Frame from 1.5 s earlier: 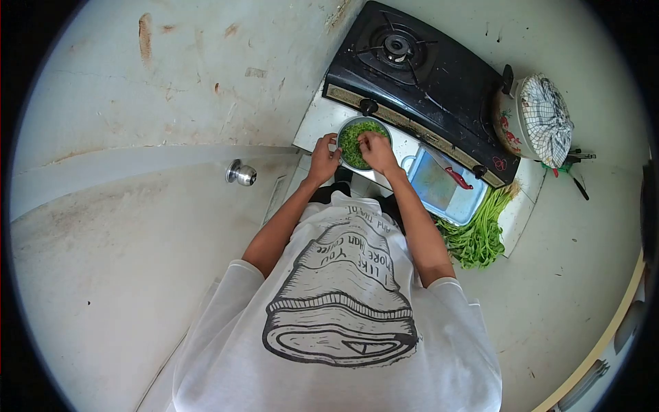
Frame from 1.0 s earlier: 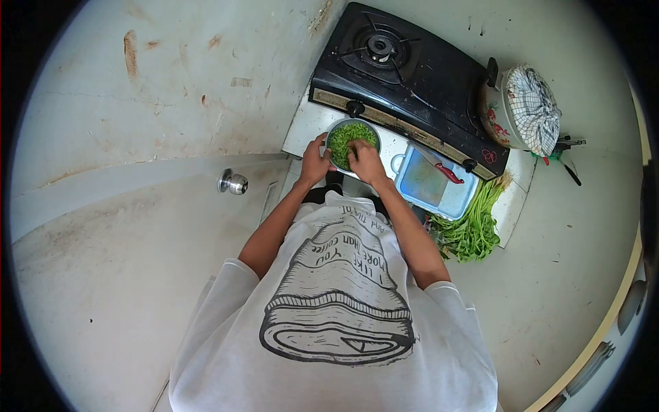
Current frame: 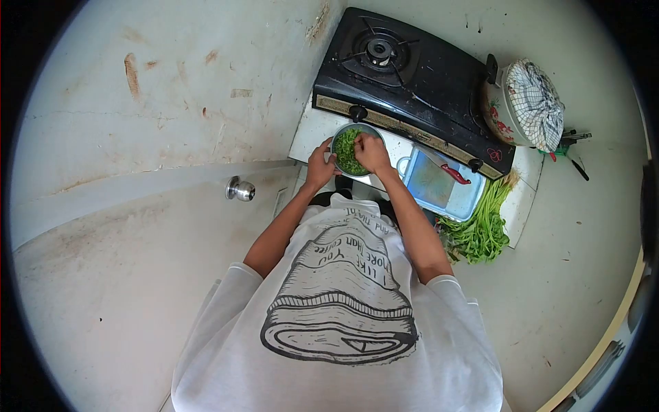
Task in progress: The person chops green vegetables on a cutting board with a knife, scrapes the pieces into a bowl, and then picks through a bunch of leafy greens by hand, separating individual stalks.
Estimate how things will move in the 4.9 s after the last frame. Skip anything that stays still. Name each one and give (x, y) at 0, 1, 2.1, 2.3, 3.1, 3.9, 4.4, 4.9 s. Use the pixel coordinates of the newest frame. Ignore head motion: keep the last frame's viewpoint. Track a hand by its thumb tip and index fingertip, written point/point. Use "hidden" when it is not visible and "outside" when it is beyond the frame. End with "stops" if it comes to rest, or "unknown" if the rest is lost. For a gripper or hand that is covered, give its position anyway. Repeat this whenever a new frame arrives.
left hand: (335, 155)/(333, 138) (333, 150)/(330, 136) (458, 189)/(467, 183) (467, 198)/(476, 194) (480, 208)/(485, 203) (481, 211)/(483, 202) (489, 207)/(489, 203) (500, 201)/(498, 194)
right hand: (358, 144)/(357, 141) (363, 158)/(361, 151) (462, 228)/(459, 224) (472, 233)/(470, 229) (489, 220)/(493, 216) (486, 222)/(491, 216) (495, 221)/(499, 221) (509, 229)/(512, 226)

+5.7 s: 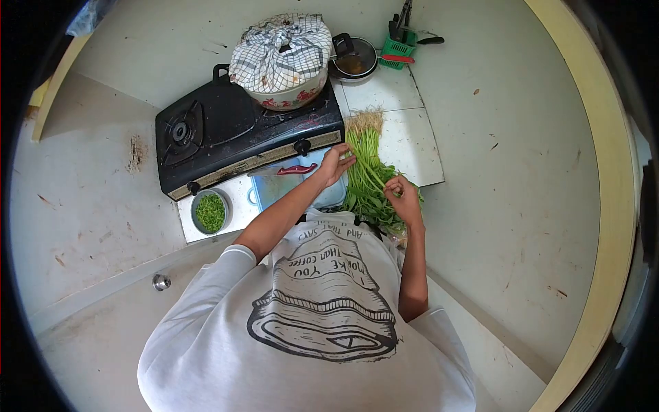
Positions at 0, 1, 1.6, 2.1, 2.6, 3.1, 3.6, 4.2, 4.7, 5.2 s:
thick leafy green stalk with roots: (369, 168) (386, 156) (341, 138) (312, 135) (315, 155) (314, 149) (324, 151) (352, 154) (365, 147) (349, 135)
leafy green stalk with roots: hidden hidden hidden hidden hidden hidden hidden (382, 170) (373, 145) (353, 135)
left hand: (345, 145)/(349, 144) (382, 151)/(388, 146) (338, 127)/(349, 118) (311, 128)/(322, 117) (317, 148)/(327, 142) (315, 150)/(325, 144) (325, 151)/(333, 148) (350, 160)/(358, 159) (364, 162)/(371, 153) (352, 143)/(358, 135)
right hand: (386, 191)/(389, 187) (388, 187)/(394, 179) (383, 206)/(390, 190) (396, 187)/(399, 180) (345, 171)/(347, 167) (351, 166)/(361, 162) (358, 176)/(366, 171) (374, 176)/(374, 164) (370, 153)/(369, 141) (362, 160)/(350, 167)

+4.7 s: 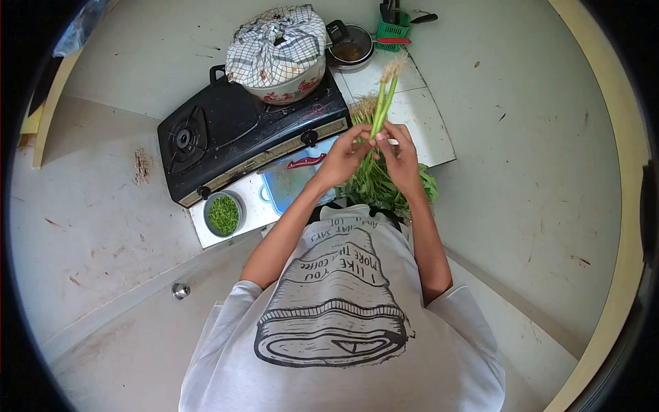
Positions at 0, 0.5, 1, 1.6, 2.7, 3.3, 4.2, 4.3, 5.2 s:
thick leafy green stalk with roots: (374, 129) (356, 118) (329, 134) (315, 138) (278, 121) (211, 156) (179, 178) (175, 182) (234, 190)
leafy green stalk with roots: (381, 126) (360, 118) (332, 135) (318, 139) (288, 123) (232, 155) (208, 172) (206, 177) (244, 186)
left hand: (374, 144)/(380, 134) (360, 126)/(365, 117) (332, 137)/(336, 133) (317, 137)/(323, 130) (286, 133)/(290, 117) (212, 165)/(224, 155) (179, 183)/(187, 178) (175, 187)/(183, 180) (210, 214)/(210, 211)
right hand: (379, 134)/(377, 122) (371, 144)/(359, 152) (364, 178)/(363, 180) (370, 188)/(369, 180) (354, 143)/(348, 135) (237, 121)/(241, 98) (194, 148)/(192, 125) (178, 171)/(166, 147) (266, 179)/(269, 174)

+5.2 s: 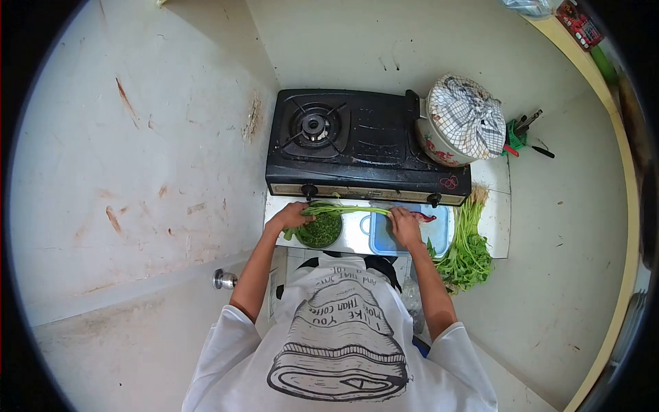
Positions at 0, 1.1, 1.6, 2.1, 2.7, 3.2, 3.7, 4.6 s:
thick leafy green stalk with roots: (352, 209) (354, 209) (361, 210) (357, 243) (450, 230) (478, 225) (479, 219) (488, 232)
leafy green stalk with roots: (352, 207) (368, 204) stops
left hand: (314, 219)/(310, 215) (334, 219)/(340, 211) (354, 217)/(342, 175) (388, 206)/(394, 198) (456, 234)/(464, 230) (485, 233)/(484, 225) (478, 227)/(479, 217) (488, 237)/(486, 232)
right hand: (389, 216)/(391, 212) (391, 225)/(386, 221) (372, 234)/(364, 234) (376, 243)/(371, 240) (436, 268)/(438, 262) (444, 277)/(444, 275) (471, 256)/(467, 252) (492, 240)/(491, 239)

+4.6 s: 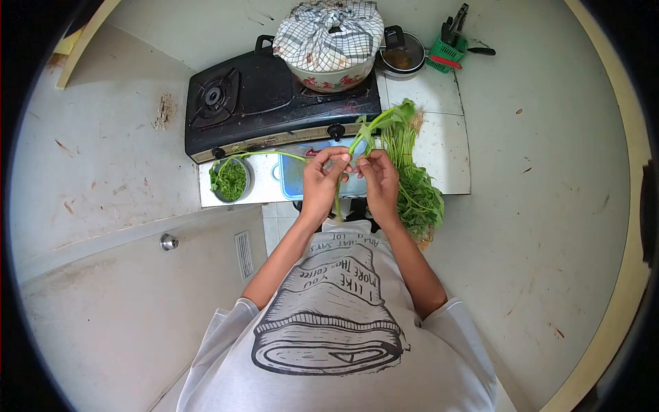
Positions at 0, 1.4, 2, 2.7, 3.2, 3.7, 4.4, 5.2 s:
thick leafy green stalk with roots: (350, 151) (337, 159) (309, 159) (302, 162) (298, 159) (299, 153) (315, 131) (317, 149)
narrow green leaf: hidden hidden (360, 170) (361, 152) (353, 153) (362, 154) stops
left hand: (348, 157)/(350, 152) (330, 164)/(337, 159) (303, 165)/(308, 159) (297, 172)/(299, 167) (294, 169)/(297, 164) (294, 161)/(298, 157) (305, 145)/(311, 139) (305, 162)/(310, 163)
right hand: (361, 161)/(361, 161) (338, 169)/(329, 170) (345, 188)/(347, 188) (360, 169)/(364, 163) (361, 173)/(367, 171) (357, 175)/(363, 175) (339, 160)/(341, 160) (307, 168)/(310, 169)

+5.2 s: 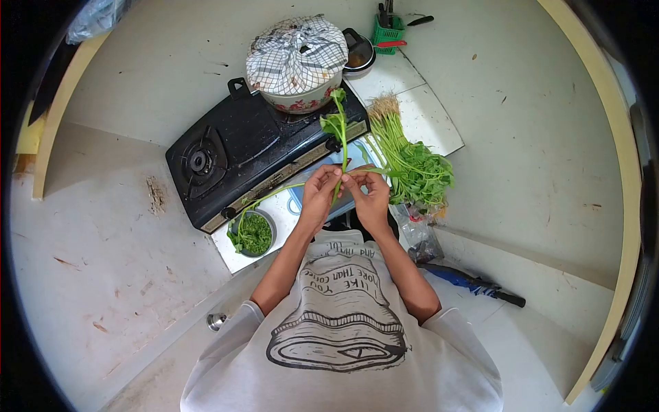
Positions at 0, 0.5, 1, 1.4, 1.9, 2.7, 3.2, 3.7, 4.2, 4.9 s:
thick leafy green stalk with roots: (344, 158) (350, 160) (343, 161) (328, 157) (312, 156) (311, 154) (324, 152) (328, 152) (334, 150) (316, 152)
green leaf with thin stem: (369, 170) (366, 174) (356, 172) (356, 173) (352, 163) (355, 154) stops
left hand: (338, 173)/(342, 173) (343, 178)/(346, 176) (338, 176)/(342, 177) (322, 161)/(328, 160) (309, 162)/(313, 159) (308, 158)/(316, 156) (320, 159)/(326, 156) (326, 159)/(328, 160) (333, 162)/(333, 164) (314, 159)/(318, 158)
right hand: (345, 177)/(346, 177) (345, 182)/(348, 182) (340, 181)/(341, 184) (347, 184)/(352, 185) (368, 176)/(368, 176) (374, 178)/(378, 174) (357, 155)/(355, 145) (336, 156)/(336, 146) (337, 158)/(340, 153) (370, 169)/(370, 167)

